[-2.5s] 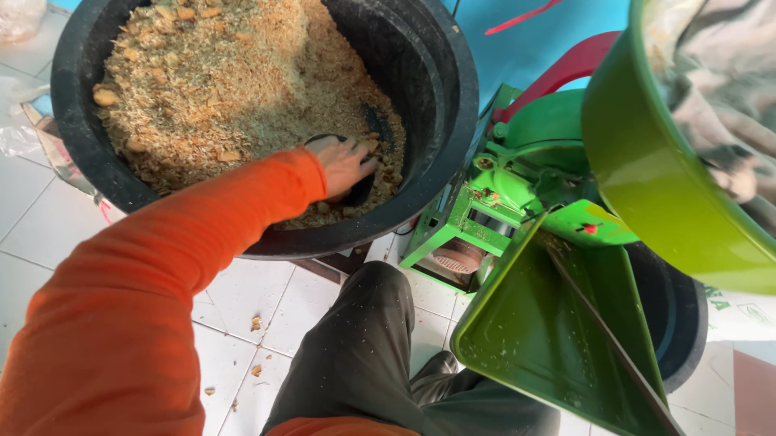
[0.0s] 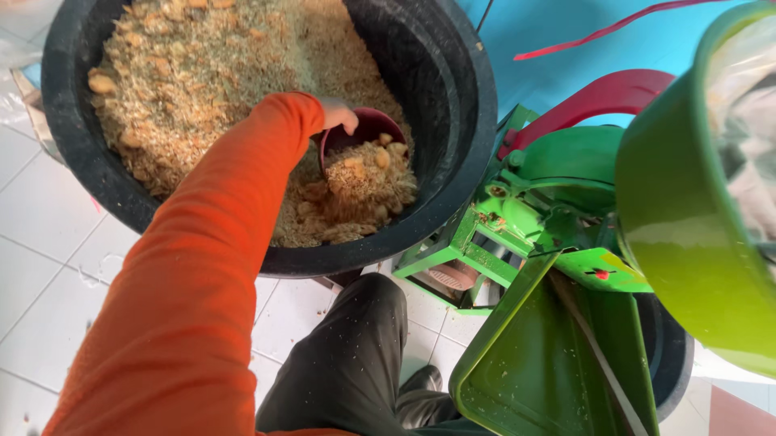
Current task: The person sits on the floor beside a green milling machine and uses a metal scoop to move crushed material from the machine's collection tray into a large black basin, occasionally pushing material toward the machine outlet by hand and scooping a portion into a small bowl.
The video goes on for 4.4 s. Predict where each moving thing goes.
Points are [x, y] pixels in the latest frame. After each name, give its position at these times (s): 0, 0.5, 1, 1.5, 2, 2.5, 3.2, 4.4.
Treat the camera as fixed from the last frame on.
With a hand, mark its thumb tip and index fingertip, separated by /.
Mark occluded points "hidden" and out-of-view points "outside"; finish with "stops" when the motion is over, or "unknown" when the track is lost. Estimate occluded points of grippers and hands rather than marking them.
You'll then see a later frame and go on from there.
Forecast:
small black bowl with red inside: [363, 150] [348, 117] [332, 116] [391, 159] [553, 289] [569, 320] [627, 341] [585, 348]
long wooden spatula: hidden [593, 356] [593, 354] [616, 404] outside outside outside outside
left hand: [361, 132]/[355, 130] [330, 97]/[339, 99] [298, 105]/[314, 102] [354, 142]/[381, 142] [529, 259]/[546, 258] [582, 301]/[600, 264] [603, 388]/[696, 338] [540, 382]/[604, 357]

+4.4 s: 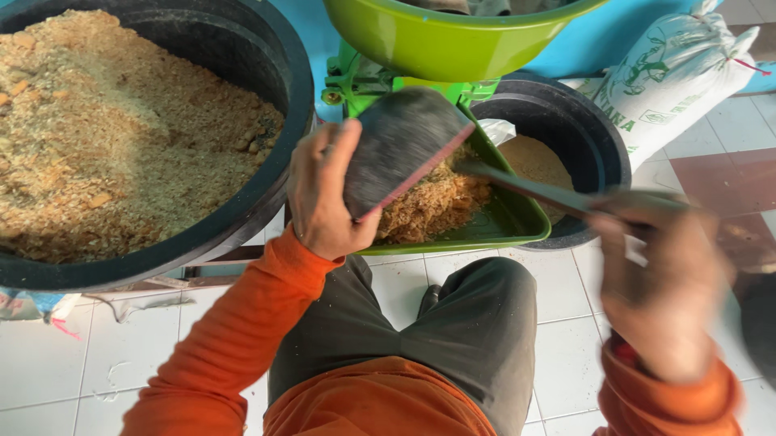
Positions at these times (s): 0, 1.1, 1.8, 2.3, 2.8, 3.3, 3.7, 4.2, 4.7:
small black bowl with red inside: [404, 150] [240, 136] [244, 125] stops
long wooden spatula: [552, 196] [465, 161] [502, 171] [495, 166] [487, 180] [447, 164] [460, 169] [513, 176] [505, 193]
left hand: [375, 190]/[348, 126] [223, 149]/[221, 140] [420, 213]/[428, 202] [416, 231]/[415, 228] [419, 224]/[418, 218] [420, 227]/[419, 219] [415, 224]/[426, 217] [425, 228]/[419, 226] [422, 215]/[410, 215]
right hand: [606, 222]/[629, 223] [500, 179]/[513, 177] [543, 185]/[560, 180] [539, 203]/[551, 195] [510, 211]/[525, 204] [484, 216]/[491, 209] [489, 212]/[497, 205] [555, 212]/[567, 199] [555, 229]/[567, 225]

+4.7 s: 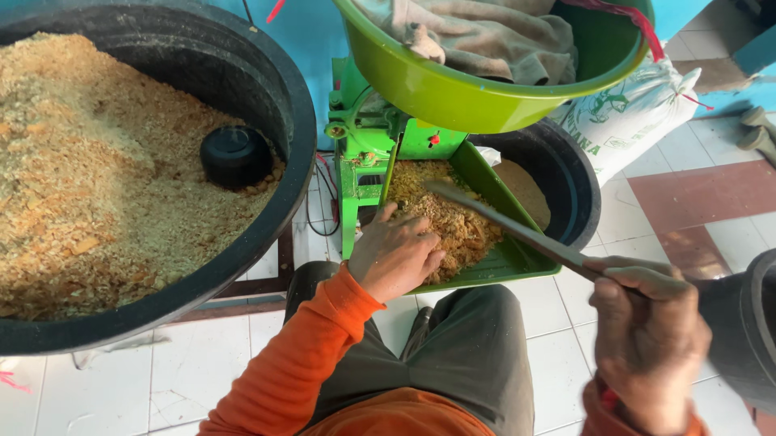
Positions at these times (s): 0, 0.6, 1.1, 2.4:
long wooden spatula: [533, 237] [472, 241] [462, 216] [557, 250]
left hand: [438, 252]/[424, 251] [432, 241]/[413, 245] [430, 245]/[414, 246] [416, 220]/[417, 225]
right hand: [586, 273]/[598, 269] [492, 270]/[508, 267] [482, 259]/[492, 256] [607, 278]/[624, 280]

